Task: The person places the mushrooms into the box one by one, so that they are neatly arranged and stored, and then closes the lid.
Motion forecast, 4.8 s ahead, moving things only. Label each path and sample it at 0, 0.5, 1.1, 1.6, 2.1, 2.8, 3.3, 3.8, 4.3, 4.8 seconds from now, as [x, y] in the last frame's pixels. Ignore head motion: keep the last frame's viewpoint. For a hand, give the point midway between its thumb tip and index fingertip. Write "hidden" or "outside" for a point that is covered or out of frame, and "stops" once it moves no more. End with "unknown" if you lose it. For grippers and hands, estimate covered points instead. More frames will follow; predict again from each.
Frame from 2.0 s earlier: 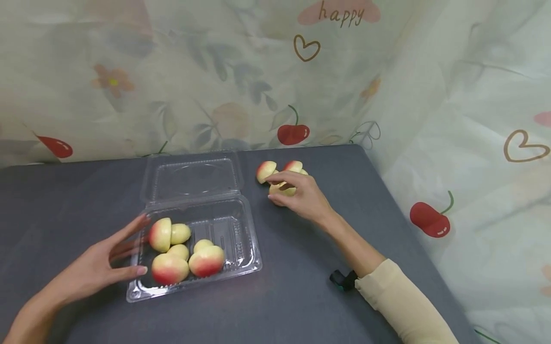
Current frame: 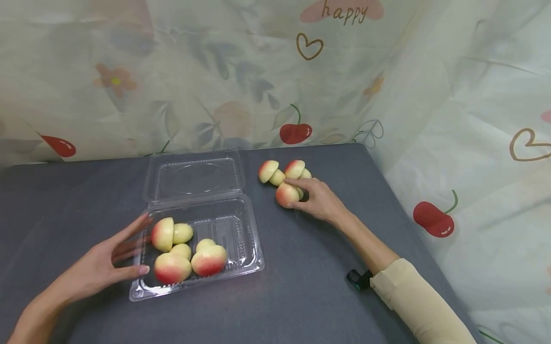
red and cream toy mushroom: [288, 195] [289, 195] [289, 194] [283, 194] [274, 195] [259, 197] [246, 199] [235, 200] [221, 208] [213, 214]
right hand: [286, 193] [286, 192] [285, 192] [281, 193] [272, 195] [257, 197] [245, 199] [234, 201] [221, 208] [212, 214]

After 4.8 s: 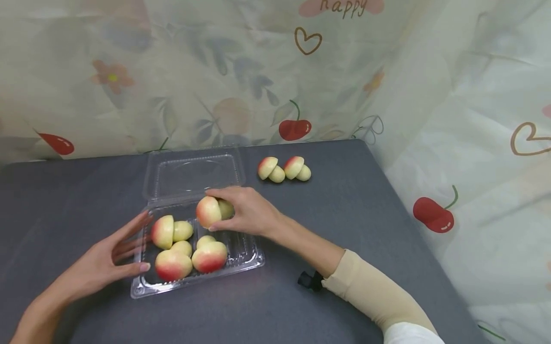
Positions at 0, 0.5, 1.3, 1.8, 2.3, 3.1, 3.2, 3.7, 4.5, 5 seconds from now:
red and cream toy mushroom: [213, 211] [206, 218] [205, 220] [205, 220] stops
right hand: [211, 211] [203, 217] [203, 219] [204, 218] [209, 211] [234, 193] [238, 192] [254, 185] [282, 175] [288, 169]

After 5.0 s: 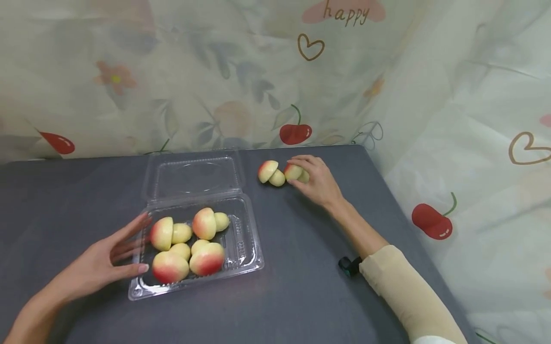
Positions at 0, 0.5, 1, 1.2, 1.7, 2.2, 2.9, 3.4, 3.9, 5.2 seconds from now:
red and cream toy mushroom: [296, 173] [296, 172] [297, 172] [296, 172] [299, 172] [303, 175] [304, 183] [300, 190] [298, 195] [271, 209]
right hand: [288, 173] [293, 168] [294, 168] [295, 168] [298, 169] [301, 172] [302, 180] [299, 187] [296, 193] [271, 208]

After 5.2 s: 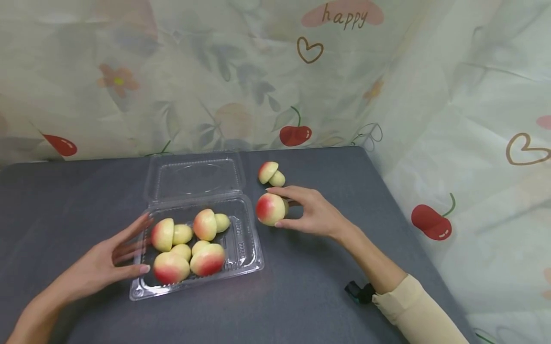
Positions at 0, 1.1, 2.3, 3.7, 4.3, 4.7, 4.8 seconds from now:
red and cream toy mushroom: [272, 209] [240, 233] [234, 252] stops
right hand: [272, 208] [242, 232] [236, 247] [252, 214] [261, 193] [268, 184] [270, 182]

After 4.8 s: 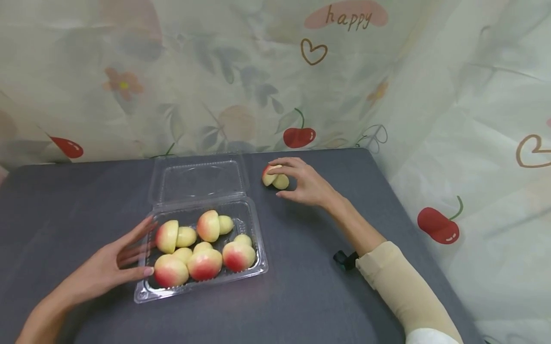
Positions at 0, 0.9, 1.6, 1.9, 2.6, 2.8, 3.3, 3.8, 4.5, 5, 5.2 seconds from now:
red and cream toy mushroom: [275, 177] [275, 177] [274, 178] [274, 178] [272, 179] [272, 178] [272, 181] [265, 187] [253, 195] [243, 207] [238, 211]
right hand: [273, 184] [275, 179] [274, 177] [275, 176] [272, 178] [271, 179] [271, 182] [264, 188] [253, 197] [243, 207] [239, 212]

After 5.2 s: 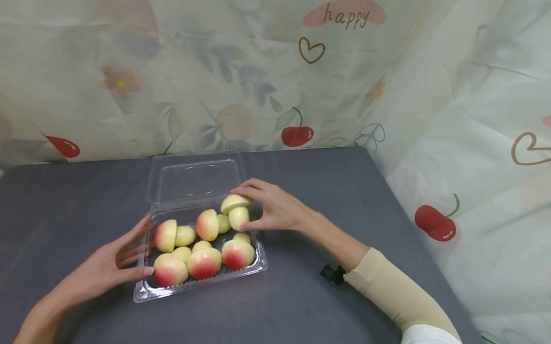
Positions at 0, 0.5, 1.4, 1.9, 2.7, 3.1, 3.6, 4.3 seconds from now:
left hand: [159, 237] [160, 238] [160, 237] [160, 237] [157, 233] [156, 228] [154, 215] [155, 206]
right hand: [237, 211] [232, 217] [233, 217] [232, 217] [241, 205] [247, 191] [250, 181] [247, 179]

